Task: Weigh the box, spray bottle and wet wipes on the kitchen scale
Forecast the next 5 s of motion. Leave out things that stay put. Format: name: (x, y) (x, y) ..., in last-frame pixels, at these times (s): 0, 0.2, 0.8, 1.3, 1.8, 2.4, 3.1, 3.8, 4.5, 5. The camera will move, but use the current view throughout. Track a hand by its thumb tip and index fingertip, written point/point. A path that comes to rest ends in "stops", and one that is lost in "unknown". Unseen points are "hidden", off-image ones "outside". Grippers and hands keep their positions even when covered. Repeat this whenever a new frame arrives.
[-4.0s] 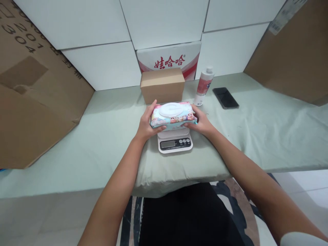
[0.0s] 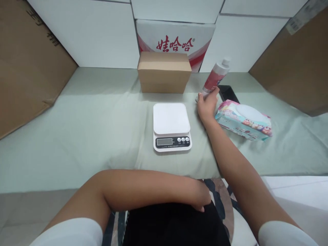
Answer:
brown cardboard box: (164, 72) (164, 72) (164, 72) (167, 73) (173, 83) (177, 102) (179, 102) (166, 68) (164, 76) (160, 73)
left hand: (201, 213)/(200, 203) (204, 219)/(203, 211) (147, 57)/(134, 52) (142, 62)/(146, 63) (130, 112)/(130, 89) (132, 125)/(132, 116) (132, 124)/(134, 115) (139, 93)/(137, 77) (143, 97)/(147, 91) (149, 92)/(154, 91)
right hand: (199, 93)/(209, 87) (200, 93)/(213, 83) (192, 89)/(195, 75) (196, 84)/(192, 74) (203, 119)/(209, 90) (204, 127)/(209, 118) (209, 123)/(215, 108) (186, 85)/(185, 72) (192, 87)/(188, 79) (204, 88)/(216, 75)

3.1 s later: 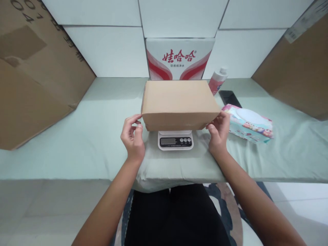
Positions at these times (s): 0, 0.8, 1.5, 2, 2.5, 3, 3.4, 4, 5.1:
brown cardboard box: (180, 105) (169, 77) (167, 83) (165, 81) stops
white bottle with pink label: (216, 83) (216, 83) (216, 83) (214, 85) (209, 85) (180, 101) (180, 101) (179, 100) (214, 86)
left hand: (140, 124)/(142, 116) (146, 98)/(145, 85) (149, 102)/(152, 96) (155, 98)/(159, 97) (155, 94)/(163, 99) (153, 94)/(163, 99) (148, 91)/(160, 98) (154, 96)/(157, 99) (144, 89)/(143, 86)
right hand: (208, 124)/(213, 111) (187, 91)/(186, 79) (193, 93)/(190, 86) (203, 93)/(215, 82) (195, 96)/(201, 93) (172, 119)/(171, 108) (213, 90)/(209, 100) (173, 114)/(175, 109) (199, 92)/(215, 74)

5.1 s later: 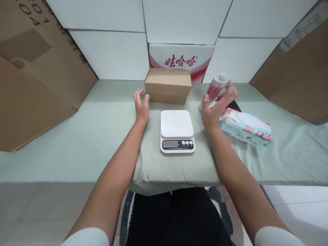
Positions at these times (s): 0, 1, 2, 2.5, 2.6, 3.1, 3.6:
brown cardboard box: (168, 86) (182, 107) (172, 85) stops
colorful pack of wet wipes: (245, 127) (245, 127) (245, 127) (245, 127) (245, 127) (241, 126) (178, 117)
left hand: (146, 92)/(145, 89) (144, 138)/(147, 120) (151, 92)/(152, 89) (198, 115)/(193, 87) (221, 128)/(224, 96) (222, 136)/(234, 105) (168, 131)/(162, 104)
right hand: (201, 97)/(216, 79) (208, 132)/(215, 116) (188, 91)/(189, 79) unknown

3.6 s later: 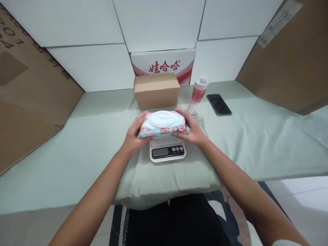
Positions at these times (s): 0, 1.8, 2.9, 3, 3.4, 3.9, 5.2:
brown cardboard box: (156, 92) (156, 92) (156, 92) (156, 92) (156, 92) (156, 92) (163, 116)
white bottle with pink label: (198, 94) (198, 96) (170, 112) (170, 112) (197, 98) (199, 93) (199, 93)
colorful pack of wet wipes: (163, 124) (239, 131) stops
left hand: (155, 140)/(146, 113) (226, 208)/(227, 208) (224, 206)/(220, 207) (224, 205)/(220, 207) (223, 204)/(220, 205) (161, 94)/(168, 94) (143, 141)/(126, 124)
right hand: (171, 136)/(173, 110) (191, 105)/(198, 96) (166, 128)/(169, 121) (165, 127)/(169, 122) (188, 106)/(194, 104) (183, 103)/(189, 91) (234, 146)/(245, 127)

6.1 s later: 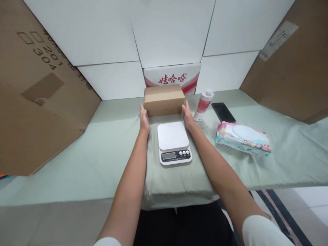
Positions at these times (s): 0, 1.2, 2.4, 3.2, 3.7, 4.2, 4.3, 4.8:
colorful pack of wet wipes: (243, 139) (180, 124) (173, 129) stops
left hand: (143, 107)/(140, 100) (179, 138)/(171, 114) (162, 143)/(155, 116) (164, 142)/(155, 116) stops
right hand: (182, 103)/(182, 98) (187, 137)/(193, 111) (196, 122)/(188, 113) (193, 125)/(186, 116) (194, 126)/(186, 116) (185, 135)/(185, 115) (184, 136)/(185, 115) (181, 138)/(185, 115)

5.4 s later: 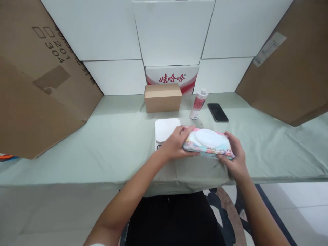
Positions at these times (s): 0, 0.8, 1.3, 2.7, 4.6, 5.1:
brown cardboard box: (163, 98) (163, 98) (163, 98) (163, 98) (164, 98) (169, 105)
white bottle with pink label: (198, 104) (198, 104) (198, 104) (173, 114) (208, 105) (208, 105)
colorful pack of wet wipes: (209, 143) (231, 137) stops
left hand: (199, 158)/(196, 127) (220, 188)/(220, 188) (215, 192)/(210, 186) (214, 194)/(211, 191) (151, 112)/(147, 101) (146, 124)/(142, 113)
right hand: (214, 152)/(224, 132) (227, 133)/(232, 122) (191, 114)/(197, 109) (172, 127)/(172, 116) (176, 102)/(181, 95) (186, 126)/(195, 109)

